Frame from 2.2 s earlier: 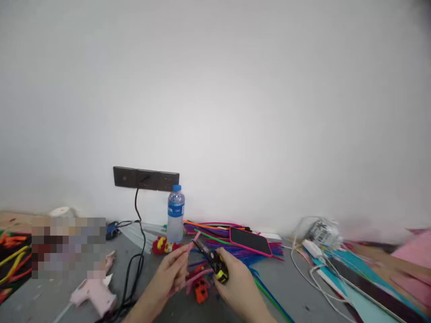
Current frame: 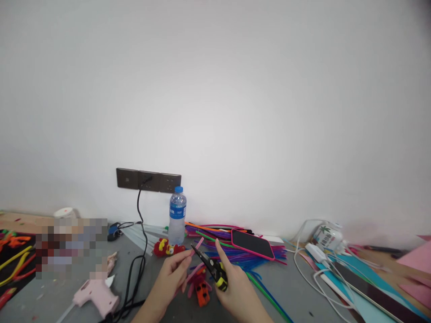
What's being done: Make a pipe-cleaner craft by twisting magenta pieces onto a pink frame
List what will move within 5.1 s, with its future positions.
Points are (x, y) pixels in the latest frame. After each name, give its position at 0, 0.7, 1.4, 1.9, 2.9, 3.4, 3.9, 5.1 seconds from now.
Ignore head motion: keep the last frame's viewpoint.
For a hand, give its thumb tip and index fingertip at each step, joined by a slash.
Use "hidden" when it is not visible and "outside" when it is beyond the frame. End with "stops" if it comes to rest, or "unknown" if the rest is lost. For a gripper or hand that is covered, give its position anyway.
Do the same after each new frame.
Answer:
black and yellow wire cutters: (219, 275) (214, 275) (209, 279) (211, 277) (242, 270) (250, 271) stops
long bent pink pipe cleaner: (189, 279) hidden hidden hidden (161, 270) stops
short pink pipe-cleaner piece: (199, 244) (193, 249) (191, 259) (191, 257) (201, 265) (204, 273) (204, 271) (209, 285)
left hand: (192, 256)/(198, 252) (188, 254)/(191, 243) (191, 258)/(192, 263) (189, 257)/(190, 260) (195, 266)/(201, 268) (202, 277)/(202, 279) (200, 272)/(200, 282) (206, 287)/(205, 292)
right hand: (216, 283)/(217, 241) (215, 284)/(210, 239) (214, 290)/(204, 246) (215, 288)/(206, 246) (224, 259)/(223, 250) (203, 271)/(205, 276) (208, 271)/(208, 270) (210, 279)/(210, 281)

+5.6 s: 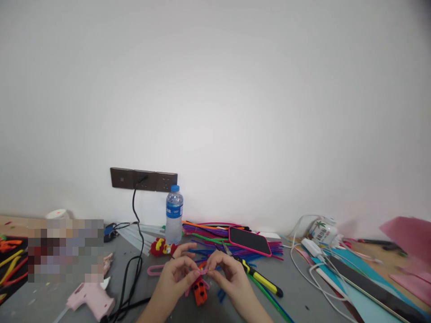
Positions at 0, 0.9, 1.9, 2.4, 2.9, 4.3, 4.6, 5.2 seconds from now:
short pink pipe-cleaner piece: (204, 271) (206, 269) (210, 260) (202, 269) (202, 272) (207, 290) (208, 296) (204, 282)
left hand: (198, 270)/(198, 276) (199, 271)/(199, 277) (202, 271)/(202, 274) (197, 265)/(195, 273) (199, 270)/(200, 277) (209, 292)/(207, 296) (209, 302)/(206, 302) (205, 281)/(203, 291)
right hand: (208, 270)/(210, 275) (212, 265)/(212, 270) (216, 259)/(217, 267) (208, 271)/(207, 281) (207, 275)/(204, 283) (206, 289)/(206, 285) (205, 299)/(206, 300) (203, 284)/(202, 284)

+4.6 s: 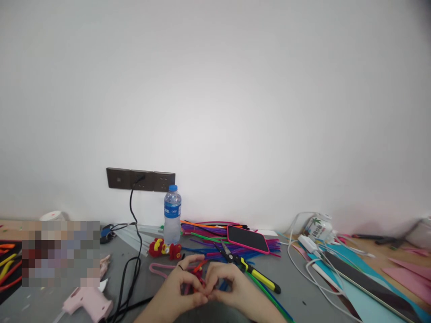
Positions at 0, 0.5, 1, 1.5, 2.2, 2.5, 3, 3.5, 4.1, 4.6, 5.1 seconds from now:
orange and magenta pipe-cleaner figure: (199, 284) (199, 284) (199, 284) (199, 284) (199, 284) (197, 287) (196, 290) (200, 303) (202, 286) stops
short pink pipe-cleaner piece: (207, 294) (203, 281) (202, 280) (206, 272) (206, 266) (205, 268) (212, 255) (209, 257) (205, 269) (204, 266) (203, 273)
left hand: (208, 301)/(205, 301) (204, 280)/(202, 290) (203, 279)/(202, 289) (194, 264)/(193, 274) (189, 263)/(181, 279) (198, 299)/(189, 281) (197, 315)/(195, 277) outside/(204, 290) (195, 303)/(205, 273) (197, 303)/(207, 270) (197, 306)/(207, 273)
right hand: (204, 297)/(205, 299) (202, 283)/(201, 283) (201, 282)/(203, 284) (207, 271)/(209, 280) (207, 266)/(210, 272) (205, 266)/(208, 271) (215, 252)/(216, 256) (211, 259)/(213, 260) (203, 270)/(206, 277) (205, 265)/(206, 269) (202, 273)/(205, 277)

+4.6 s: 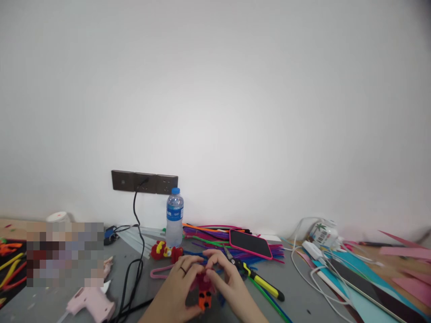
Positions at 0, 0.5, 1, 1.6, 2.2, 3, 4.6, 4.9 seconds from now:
pink hot glue gun: (91, 299) (91, 299) (91, 299) (91, 299) (91, 299) (88, 295) (209, 252) (208, 254)
orange and magenta pipe-cleaner figure: (205, 291) (204, 292) (200, 275) (205, 277) (205, 266) (193, 259) (181, 240) (180, 240)
short pink pipe-cleaner piece: (206, 270) (205, 278) (216, 277) hidden hidden (214, 285) hidden hidden
left hand: (198, 307)/(210, 275) (199, 311)/(209, 277) (194, 293)/(200, 263) (199, 295)/(202, 262) (203, 272)/(202, 271) (198, 267)/(191, 261) (181, 249)/(176, 244) (180, 249)/(176, 243)
right hand: (207, 269)/(208, 273) (204, 277)/(208, 281) (215, 272)/(216, 277) (206, 282)/(201, 260) (207, 276)/(208, 249) outside/(98, 295) (206, 260)/(198, 266) (205, 261)/(197, 268)

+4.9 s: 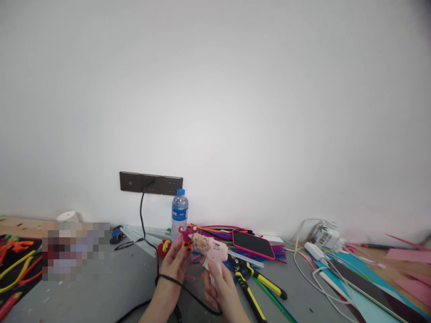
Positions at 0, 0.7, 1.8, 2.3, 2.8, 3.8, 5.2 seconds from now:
pink hot glue gun: (213, 252) (215, 252) (217, 253) (216, 251) (215, 252) (209, 256) (81, 313)
orange and magenta pipe-cleaner figure: (187, 239) (187, 239) (187, 240) (190, 241) (190, 240) (187, 237) (197, 247)
left hand: (186, 247)/(182, 242) (186, 247)/(181, 241) (185, 246)/(182, 242) (188, 248)/(185, 245) (188, 248)/(185, 246) (187, 247)/(181, 245) (195, 253)/(191, 256)
right hand: (211, 258)/(203, 266) (211, 257)/(203, 269) (210, 260)/(206, 269) (211, 259)/(207, 266) (210, 259)/(210, 271) (203, 265)/(203, 253) outside/(98, 306)

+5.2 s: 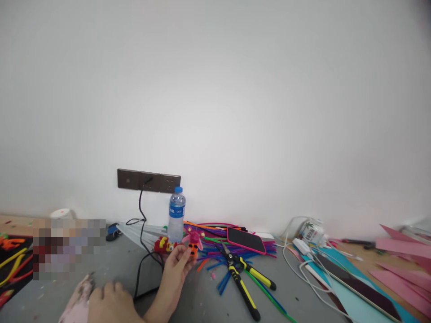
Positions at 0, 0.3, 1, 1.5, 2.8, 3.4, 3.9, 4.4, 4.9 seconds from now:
orange and magenta pipe-cleaner figure: (194, 243) (192, 242) (191, 241) (195, 245) (201, 251) stops
short pink pipe-cleaner piece: (213, 275) (213, 275) (213, 274) (219, 242) (208, 246) stops
left hand: (192, 249)/(188, 251) (190, 248)/(184, 250) (189, 247)/(184, 250) (192, 250)/(186, 253) (197, 255)/(192, 260) stops

